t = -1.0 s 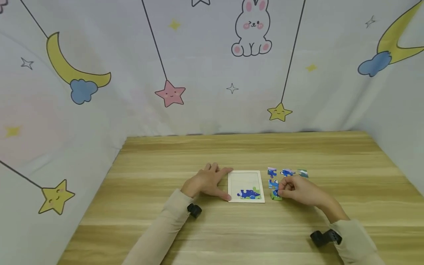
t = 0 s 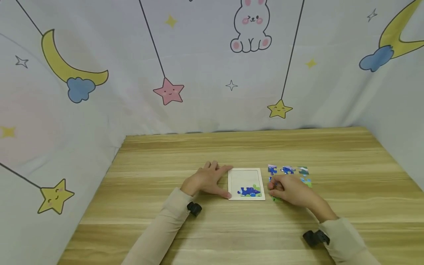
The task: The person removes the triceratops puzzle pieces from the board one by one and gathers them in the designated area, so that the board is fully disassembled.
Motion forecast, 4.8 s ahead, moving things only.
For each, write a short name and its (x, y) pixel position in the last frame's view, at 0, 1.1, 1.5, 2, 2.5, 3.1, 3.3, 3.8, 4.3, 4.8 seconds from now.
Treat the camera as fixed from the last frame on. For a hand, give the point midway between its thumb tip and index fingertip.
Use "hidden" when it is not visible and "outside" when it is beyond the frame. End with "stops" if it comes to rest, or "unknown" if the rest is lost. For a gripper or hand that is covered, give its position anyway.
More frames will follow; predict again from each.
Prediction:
wide dark blue puzzle piece: (246, 192) (246, 191) (247, 190) (260, 187) (291, 195) stops
right hand: (265, 190) (242, 190) (243, 189) (257, 183) (286, 189) (285, 188) (274, 187) (249, 190) (249, 188) (257, 183)

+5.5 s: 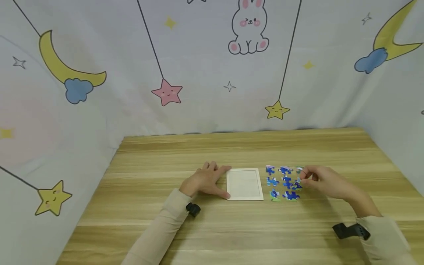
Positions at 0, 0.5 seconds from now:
dark blue and green corner puzzle piece: (297, 185) (311, 198)
right hand: (295, 180) (303, 188)

